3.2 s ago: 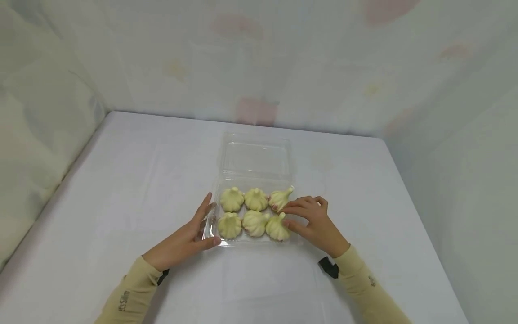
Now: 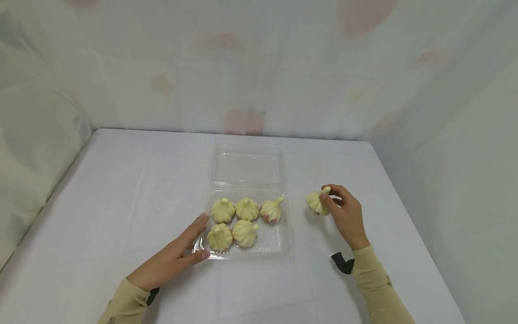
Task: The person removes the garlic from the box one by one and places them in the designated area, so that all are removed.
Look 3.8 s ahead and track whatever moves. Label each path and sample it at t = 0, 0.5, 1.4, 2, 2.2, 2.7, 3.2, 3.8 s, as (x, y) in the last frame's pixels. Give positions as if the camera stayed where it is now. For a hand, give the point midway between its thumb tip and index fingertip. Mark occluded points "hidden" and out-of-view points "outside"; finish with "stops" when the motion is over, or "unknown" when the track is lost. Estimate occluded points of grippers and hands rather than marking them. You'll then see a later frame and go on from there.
garlic bulb: (318, 202) (320, 208) (321, 209) (322, 209) (326, 211) (326, 211) (326, 211) hidden
right hand: (317, 192) (317, 198) (316, 201) (321, 197) (323, 194) (327, 189) (315, 186) (292, 195)

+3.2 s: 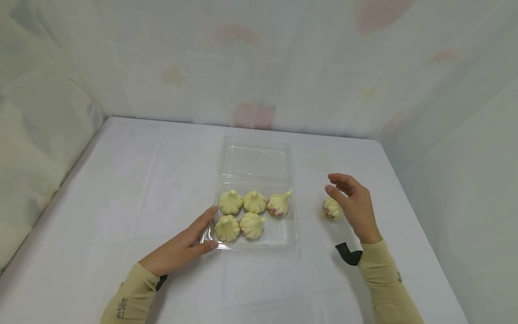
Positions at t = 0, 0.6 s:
right hand: (323, 182) (301, 190)

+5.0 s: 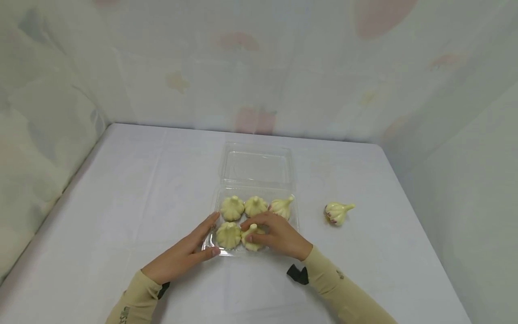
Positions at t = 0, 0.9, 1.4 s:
garlic bulb: (253, 238) (261, 233) (270, 228)
right hand: (237, 236) (246, 225) (256, 218)

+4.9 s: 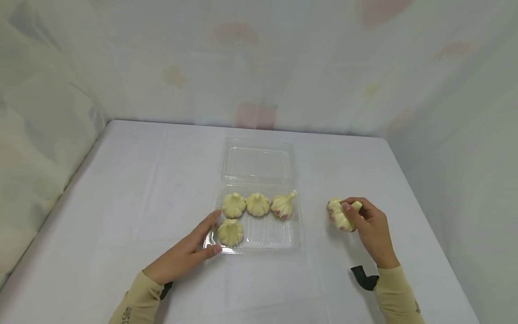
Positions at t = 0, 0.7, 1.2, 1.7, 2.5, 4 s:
garlic bulb: (345, 218) (344, 222) (338, 228) (338, 229) (343, 238) (343, 238)
right hand: (339, 205) (337, 212) (331, 218) (330, 218) (331, 215) (335, 206)

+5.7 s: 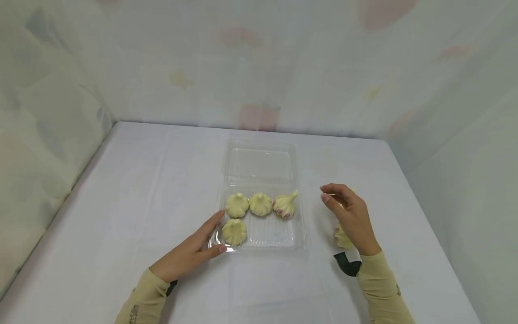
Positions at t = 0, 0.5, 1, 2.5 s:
right hand: (318, 194) (308, 194) (299, 195) (286, 200)

